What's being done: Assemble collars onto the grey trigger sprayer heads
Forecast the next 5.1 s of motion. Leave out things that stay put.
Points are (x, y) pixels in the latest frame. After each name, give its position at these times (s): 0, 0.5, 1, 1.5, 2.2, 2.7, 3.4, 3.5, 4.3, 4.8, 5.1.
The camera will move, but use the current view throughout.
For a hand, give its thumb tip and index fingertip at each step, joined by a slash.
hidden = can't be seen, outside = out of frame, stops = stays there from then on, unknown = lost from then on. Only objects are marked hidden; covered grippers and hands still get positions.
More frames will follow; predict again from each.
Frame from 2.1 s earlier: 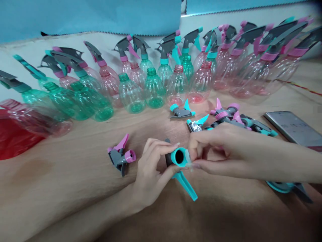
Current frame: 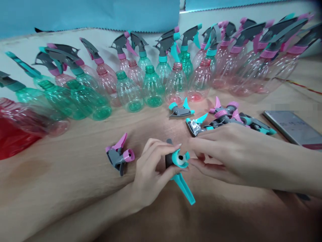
grey sprayer head with teal collar and trigger: (177, 166) (176, 166) (176, 167) (175, 163) (175, 163) (176, 168) (147, 148) stops
grey sprayer head with teal collar and trigger: (180, 110) (180, 110) (180, 110) (180, 110) (180, 110) (180, 110) (180, 110) (180, 110) (181, 110) (181, 102) (192, 135)
white ring gasket: hidden hidden hidden hidden hidden hidden hidden hidden hidden (181, 97) (189, 131)
left hand: (188, 168)/(183, 153) (186, 165)/(180, 153) (190, 170)/(183, 154) (182, 162)/(178, 150) (183, 162)/(180, 149) (187, 168)/(181, 151) (130, 143)/(131, 131) (127, 141)/(128, 130) (187, 103)/(170, 109) (183, 105)/(180, 91) (191, 134)/(195, 122)
right hand: (196, 159)/(199, 163) (186, 160)/(190, 162) unknown

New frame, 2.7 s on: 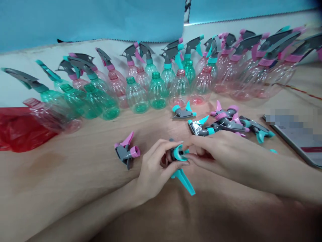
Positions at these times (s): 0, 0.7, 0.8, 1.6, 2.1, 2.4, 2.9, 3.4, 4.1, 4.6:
grey sprayer head with teal collar and trigger: (178, 160) (152, 143) stops
grey sprayer head with teal collar and trigger: (183, 113) (183, 113) (183, 113) (184, 112) (184, 104) (193, 132) (184, 140) (184, 143) (180, 144) (182, 146)
white ring gasket: hidden hidden hidden hidden (184, 100) (190, 130) (185, 138) (184, 140) (180, 142) (182, 144)
left hand: (187, 162)/(182, 147) (137, 139)/(138, 129) (135, 138)/(136, 128) (189, 105)/(173, 111) (185, 107)/(183, 94) (192, 132)/(195, 122) (186, 141)/(189, 130) (184, 143)/(190, 129) (180, 143)/(186, 127) (186, 149)/(185, 137)

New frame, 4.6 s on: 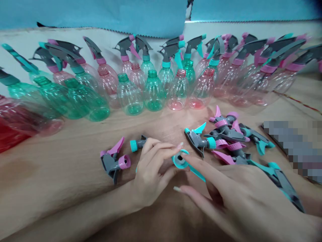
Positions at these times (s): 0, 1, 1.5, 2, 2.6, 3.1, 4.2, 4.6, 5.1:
grey sprayer head with teal collar and trigger: (181, 161) (185, 166) (185, 166) (185, 165) (186, 166) (187, 168) (187, 169) (189, 172) (190, 174)
white ring gasket: (181, 159) (186, 165) (189, 171) (191, 168) (188, 165) (188, 167) (188, 168) (189, 171) (190, 172)
left hand: (185, 165)/(185, 151) (183, 167)/(185, 162) (185, 166)/(187, 157) (193, 176)/(189, 157) (195, 179)/(190, 158) (194, 180)/(190, 158) (196, 183)/(190, 160) (197, 181)/(190, 166) (200, 187)/(192, 165)
right hand: (187, 185)/(182, 155) (185, 175)/(189, 170) (186, 176)/(195, 178) (211, 168)/(207, 180) (207, 164)/(212, 182) (201, 169)/(200, 177) (203, 168)/(201, 175) (202, 177)/(199, 177) (209, 167)/(205, 175)

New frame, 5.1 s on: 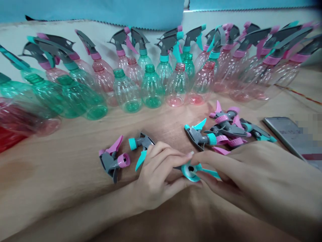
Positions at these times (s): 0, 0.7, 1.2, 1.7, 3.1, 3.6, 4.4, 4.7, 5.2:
grey sprayer head with teal collar and trigger: (144, 143) (144, 143) (144, 143) (144, 143) (144, 143) (144, 143) (114, 179) (127, 156) (126, 151)
grey sprayer head with teal collar and trigger: (191, 171) (185, 165) (182, 156) (181, 159) (127, 150) (119, 130) (93, 177) (92, 172) (91, 169)
grey sprayer head with pink collar and trigger: (112, 161) (112, 161) (112, 161) (112, 161) (108, 163) (83, 155) (108, 140) (101, 142) (102, 134)
white ring gasket: (191, 169) (186, 165) (181, 161) hidden (129, 148) (112, 127) hidden hidden hidden
left hand: (201, 185)/(192, 162) (191, 169)/(189, 158) (186, 162)/(183, 158) (185, 163)/(188, 154) (119, 172)/(119, 149) (89, 161)/(94, 148) (113, 142)/(119, 136) (104, 144)/(108, 133) (151, 144)/(156, 135)
right hand: (210, 165)/(206, 173) (208, 162)/(195, 168) (190, 163)/(198, 172) (193, 161)/(185, 158) (128, 179)/(135, 135) (128, 143)/(125, 130) (118, 197)/(128, 163) (129, 174)/(136, 144) (171, 193)/(169, 172)

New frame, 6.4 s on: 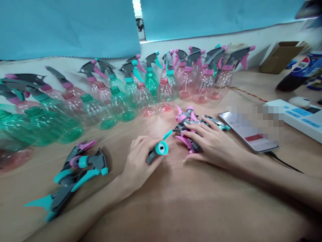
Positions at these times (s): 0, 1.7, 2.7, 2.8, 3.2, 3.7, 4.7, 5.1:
grey sprayer head with teal collar and trigger: (158, 150) (146, 151) (148, 156) (149, 156) (151, 158) (151, 153) stops
white ring gasket: (162, 148) (147, 148) (148, 152) (149, 153) (151, 155) (150, 153) (147, 149) (147, 149)
left hand: (164, 152)/(163, 141) (150, 153)/(146, 143) (152, 157)/(149, 147) (154, 158)/(152, 148) (155, 159)/(154, 153) (152, 155)/(152, 148) (157, 155)/(151, 148) (158, 156)/(152, 148)
right hand: (184, 158)/(183, 134) (152, 152)/(162, 158) unknown

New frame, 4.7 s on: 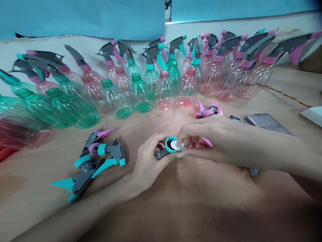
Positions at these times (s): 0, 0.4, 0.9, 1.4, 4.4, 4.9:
grey sprayer head with teal collar and trigger: (169, 148) (169, 148) (171, 151) (172, 152) (175, 161) (175, 161)
white ring gasket: (176, 145) (175, 144) (175, 147) (176, 150) (179, 158) (179, 159)
left hand: (181, 152)/(174, 143) (182, 153)/(175, 143) (184, 159)/(177, 145) (184, 160)/(178, 148) (185, 165)/(185, 151) (188, 167)/(182, 153)
right hand: (183, 154)/(191, 154) (181, 152)/(184, 151) (182, 149)/(189, 151) (182, 149)/(184, 151) (189, 158)/(186, 159) unknown

